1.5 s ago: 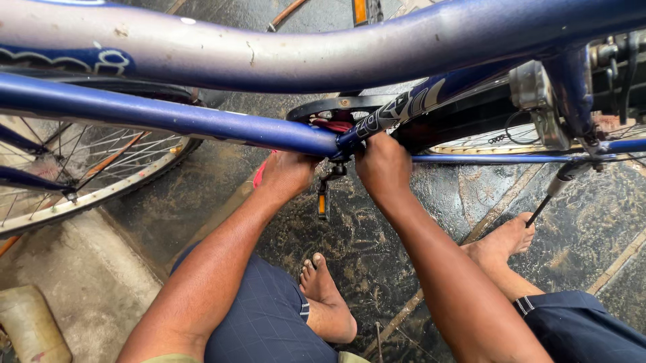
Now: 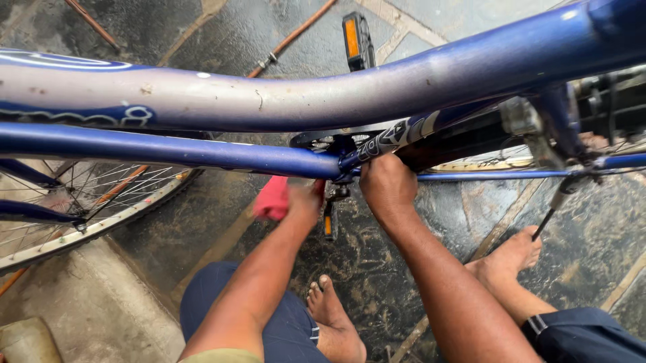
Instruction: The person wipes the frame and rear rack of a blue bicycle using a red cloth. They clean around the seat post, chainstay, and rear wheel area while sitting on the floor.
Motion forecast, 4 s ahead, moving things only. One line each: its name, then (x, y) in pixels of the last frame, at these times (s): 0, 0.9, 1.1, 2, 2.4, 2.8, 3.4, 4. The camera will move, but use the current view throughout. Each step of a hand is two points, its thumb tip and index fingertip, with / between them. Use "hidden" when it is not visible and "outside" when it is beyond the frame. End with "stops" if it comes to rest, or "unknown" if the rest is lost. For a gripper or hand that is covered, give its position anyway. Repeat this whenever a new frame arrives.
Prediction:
red cloth: (275, 198) (304, 219) (282, 224) (314, 213) (318, 211) (328, 217) (326, 207) (294, 196)
left hand: (318, 189)/(319, 183) (310, 203)/(325, 185) (282, 198)/(290, 181) (324, 180)/(332, 172) (318, 178)/(327, 172) (328, 188)/(334, 179) (324, 177)/(327, 164) (273, 164)/(283, 152)
right hand: (368, 164)/(373, 169) (365, 181)/(364, 163) (365, 185)/(367, 163) stops

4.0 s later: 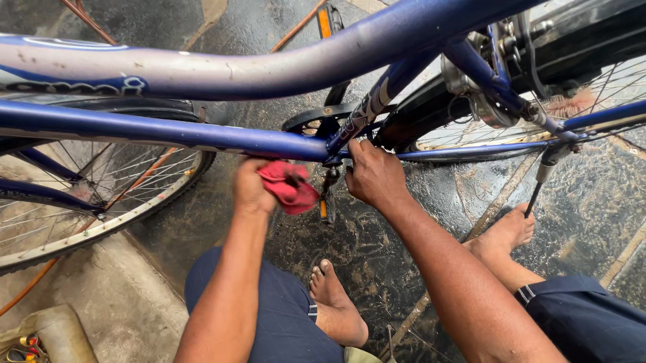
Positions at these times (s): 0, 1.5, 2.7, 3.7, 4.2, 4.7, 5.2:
red cloth: (289, 186) (356, 149) (518, 158) outside outside outside (550, 86)
left hand: (266, 157)/(275, 145) (355, 212)/(355, 216) (389, 252)/(392, 249) (215, 82)/(193, 105) (213, 66)/(198, 103) (217, 64)/(199, 99) (231, 62)/(209, 104)
right hand: (354, 172)/(357, 151) (346, 167)/(344, 141) (512, 176)/(537, 146) outside outside outside (607, 87)/outside

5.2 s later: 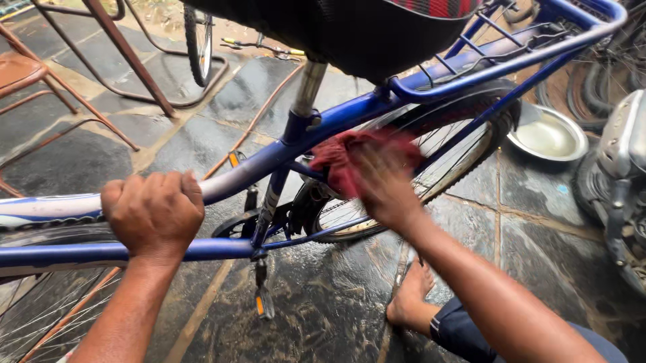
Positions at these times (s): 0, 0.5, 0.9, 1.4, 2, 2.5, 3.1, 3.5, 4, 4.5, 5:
red cloth: (358, 156) (372, 144) (400, 155) (340, 158) (338, 238) (316, 203) (328, 202) (312, 202) (309, 218) (378, 138) (375, 155)
left hand: (188, 169)/(174, 195) (194, 170)/(181, 192) (195, 168)/(182, 191) (195, 169)/(182, 192) (196, 171)/(183, 193) (196, 168)/(184, 189) stops
right hand: (382, 153)/(377, 123) (345, 159)/(344, 142) (408, 174)/(393, 159) (330, 189)/(326, 163) (305, 181)/(317, 163) (301, 187)/(316, 161) (322, 202)/(317, 172) (285, 206)/(288, 193) (299, 223)/(296, 200) (305, 178)/(345, 142) (343, 147)/(342, 139)

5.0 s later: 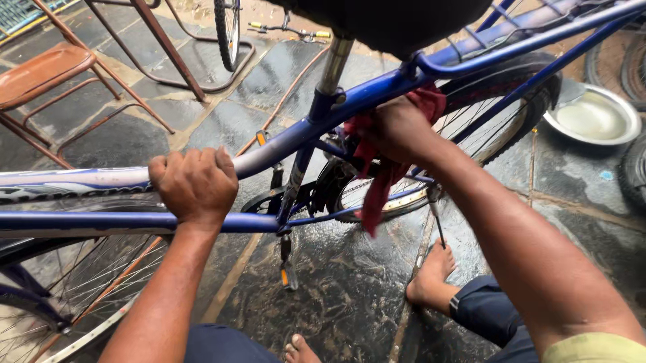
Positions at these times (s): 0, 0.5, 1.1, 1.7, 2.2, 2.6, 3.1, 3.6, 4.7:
red cloth: (394, 136) (403, 139) (397, 132) (404, 121) (395, 129) (389, 135) (399, 119) (377, 150) (496, 191)
left hand: (224, 148)/(213, 166) (223, 149)/(213, 169) (221, 148)/(211, 169) (221, 146)/(211, 167) (244, 135)/(230, 142) (360, 100)/(362, 97) (368, 106)/(367, 105) (363, 97)/(363, 97) (361, 93)/(360, 94)
right hand: (362, 128)/(361, 120) (350, 122)/(360, 120) (375, 169)/(368, 111) (399, 166)/(381, 141) (373, 141)/(392, 116) (367, 131)/(392, 100) (387, 166)/(394, 169) (385, 203)/(382, 189) (487, 191)/(483, 183)

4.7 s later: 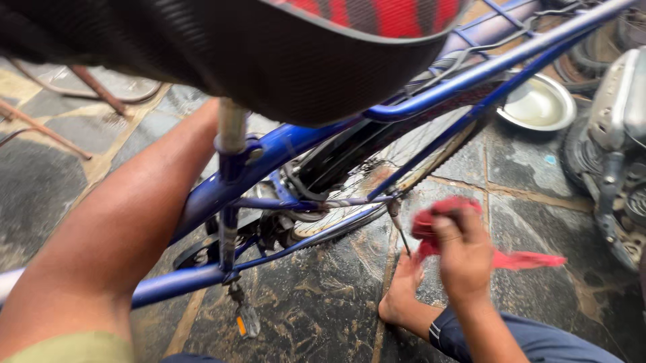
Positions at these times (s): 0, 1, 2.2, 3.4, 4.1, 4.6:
red cloth: (449, 227) (599, 223) (457, 152) (505, 107) (440, 143) (416, 153)
left hand: (295, 122)/(295, 122) (229, 111)/(223, 105) (217, 149)/(222, 170) (216, 159)/(220, 165) (226, 148)/(237, 162) (225, 144)/(231, 173)
right hand: (441, 226)/(436, 219) (609, 227)/(625, 181) (457, 101)/(455, 87) (491, 125)/(500, 93) (380, 121)/(394, 106) (360, 132)/(382, 111)

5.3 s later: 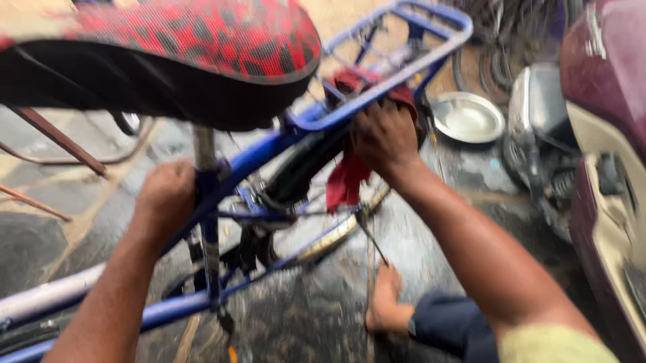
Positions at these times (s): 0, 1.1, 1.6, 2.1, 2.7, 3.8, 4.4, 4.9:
red cloth: (365, 121) (374, 91) (339, 148) (332, 147) (416, 76) (353, 48) (359, 147) (351, 113)
right hand: (355, 124)/(355, 114) (343, 118)/(350, 83) (298, 147)/(289, 120) (314, 161)/(309, 140) (450, 47)/(429, 29) (285, 72)/(278, 62) (268, 108)/(260, 100) (308, 80)/(300, 13)

